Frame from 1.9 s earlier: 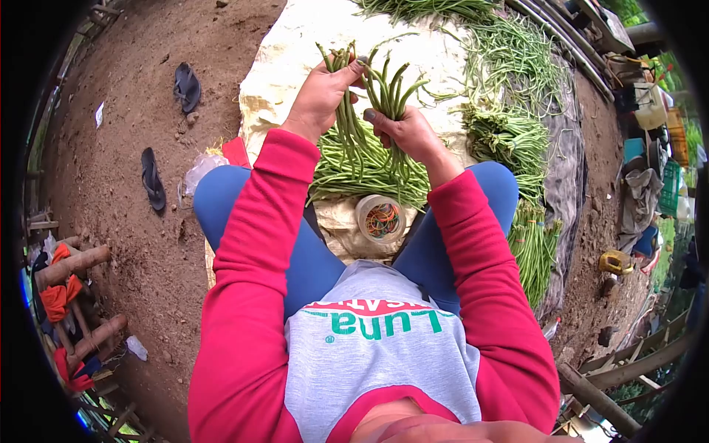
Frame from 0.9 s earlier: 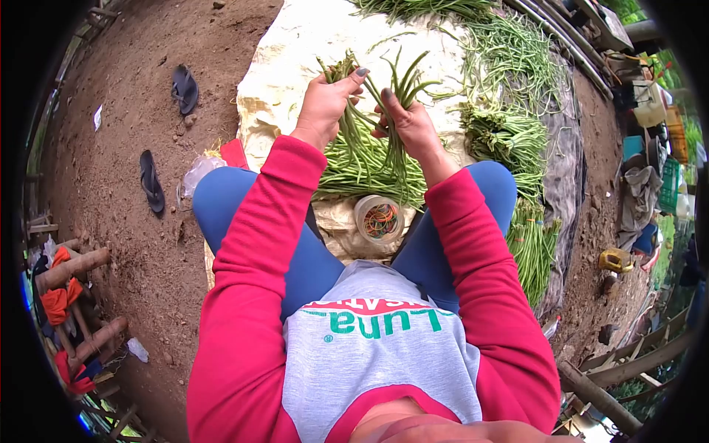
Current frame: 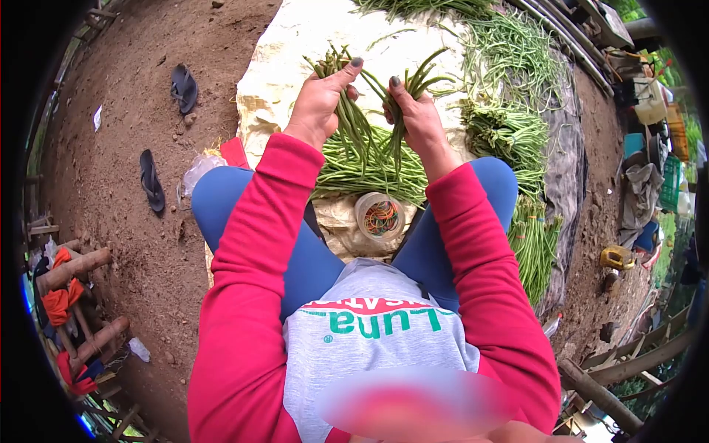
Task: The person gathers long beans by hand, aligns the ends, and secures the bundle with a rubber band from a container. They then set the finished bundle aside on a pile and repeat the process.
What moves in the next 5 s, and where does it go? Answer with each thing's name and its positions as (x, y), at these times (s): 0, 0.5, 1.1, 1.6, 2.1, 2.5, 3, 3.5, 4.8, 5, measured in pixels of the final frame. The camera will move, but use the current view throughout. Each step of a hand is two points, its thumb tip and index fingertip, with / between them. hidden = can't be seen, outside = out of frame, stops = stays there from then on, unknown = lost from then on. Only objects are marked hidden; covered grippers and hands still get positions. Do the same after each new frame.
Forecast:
bundle of long green beans: (350, 111) (355, 114) (354, 109) (355, 120) (261, 80) (247, 104) (318, 158) (335, 136) (337, 102) (316, 105)
single curved green bean: hidden (439, 73) (417, 80) (407, 88) (514, 91) hidden hidden hidden hidden hidden
left hand: (357, 62)/(354, 70) (369, 70)/(374, 71) (354, 62)/(361, 72) (379, 86)/(380, 87) (223, 42)/(242, 38) (238, 55)/(247, 60) (368, 122)/(368, 89) (376, 113)/(375, 103) (358, 92)/(361, 87) (324, 75)/(331, 74)
right hand: (395, 79)/(386, 91) (424, 71)/(397, 89) (392, 82)/(384, 91) (378, 93)/(368, 98) (489, 67)/(470, 67) (362, 166)/(367, 137) (273, 105)/(283, 48) (304, 52)/(311, 13) (317, 141)/(316, 120) (307, 142)/(304, 109)

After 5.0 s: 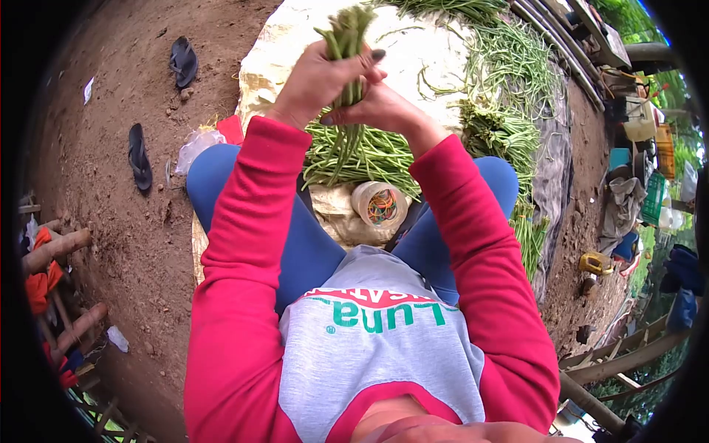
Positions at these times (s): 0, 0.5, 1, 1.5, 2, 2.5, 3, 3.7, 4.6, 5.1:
bundle of long green beans: (349, 83) (245, 80) (267, 80) (331, 87) (366, 106) (407, 132) (389, 88) (381, 67) (464, 139) (554, 115)
yellow-orange rubber band: hidden hidden hidden hidden (403, 106) (392, 124) (370, 49) (373, 81) (394, 121) hidden
left hand: (371, 54)/(372, 55) outside/(230, 22) outside/(258, 19) (353, 22)/(350, 35) (414, 101)/(423, 88) (381, 140)/(388, 119) (395, 62)/(392, 66) (394, 76)/(385, 74) (415, 130)/(417, 115) (328, 36)/(329, 26)
right hand: (331, 120)/(329, 87) (348, 134)/(349, 132) (371, 207)/(367, 203) (382, 208)/(377, 200) (401, 149)/(421, 36) (391, 157)/(385, 78) (462, 80)/(458, 68) (346, 127)/(336, 81) (433, 116)/(426, 107) (573, 117)/(578, 112)

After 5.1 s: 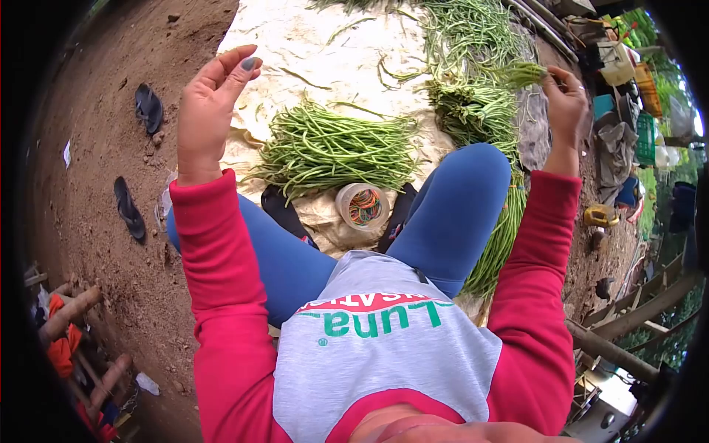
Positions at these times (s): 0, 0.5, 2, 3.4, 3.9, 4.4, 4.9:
bundle of long green beans: (507, 78) (411, 86) hidden hidden hidden hidden hidden
loose bunch of long green beans: hidden hidden (327, 140) (381, 82) (317, 111) (236, 97) (253, 91)
left hand: (251, 63)/(254, 51) (241, 64)/(240, 55) (281, 83)/(276, 74) (346, 146)/(342, 129) (336, 93)/(339, 97) (218, 35)/(216, 40) (244, 32)/(242, 36)
right hand: (540, 74)/(544, 67) (345, 146)/(345, 113) (334, 144)/(338, 127) (378, 102)/(374, 94) (334, 139)/(327, 114) (351, 111)/(352, 110) (341, 102)/(340, 101)

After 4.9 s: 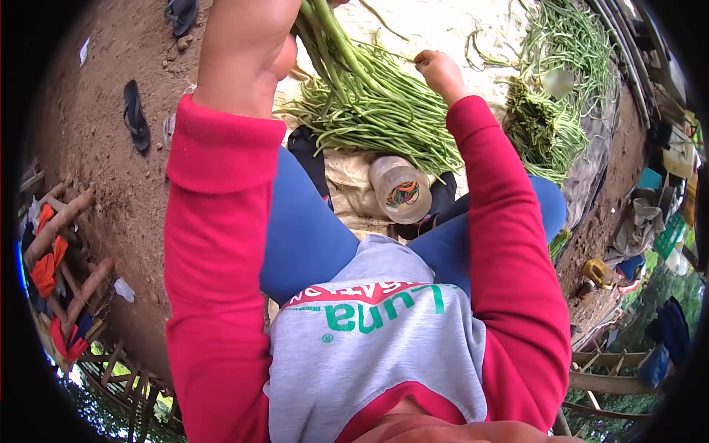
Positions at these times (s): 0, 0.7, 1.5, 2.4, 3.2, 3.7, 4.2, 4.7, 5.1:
loose bunch of long green beans: (330, 42) (447, 138) (436, 104) (438, 92) (444, 94) (444, 92) (434, 93) stops
left hand: outside (454, 172)/(462, 159) (459, 127)/(464, 112) (408, 6)/outside (424, 37)/(426, 38) (413, 19)/(408, 23) outside (429, 59)/(413, 44) (456, 27)/(444, 11)
right hand: (420, 64)/(418, 63) (473, 140)/(436, 102) (458, 91)/(419, 58) (438, 62)/(430, 50) (452, 59)/(446, 48) (447, 58)/(447, 46) (407, 78)/(407, 67) (419, 67)/(421, 55) (414, 71)/(409, 64)

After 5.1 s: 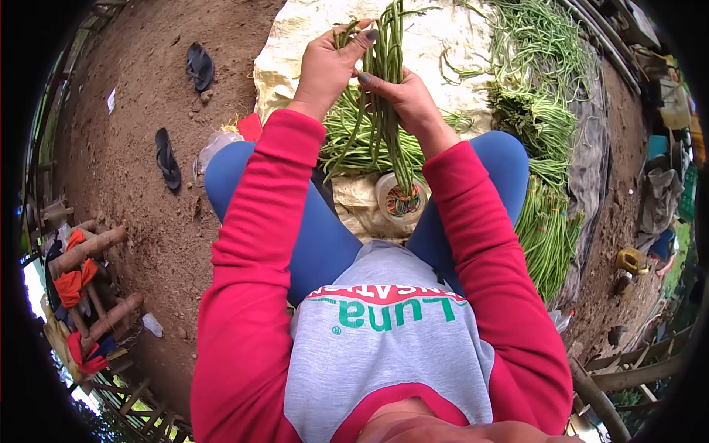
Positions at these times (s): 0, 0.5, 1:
left hand: (375, 35)/(372, 29) (334, 29)/(343, 40) (326, 31)/(340, 32)
right hand: (365, 77)/(365, 76) (380, 69)/(378, 62) (376, 71)/(373, 69)

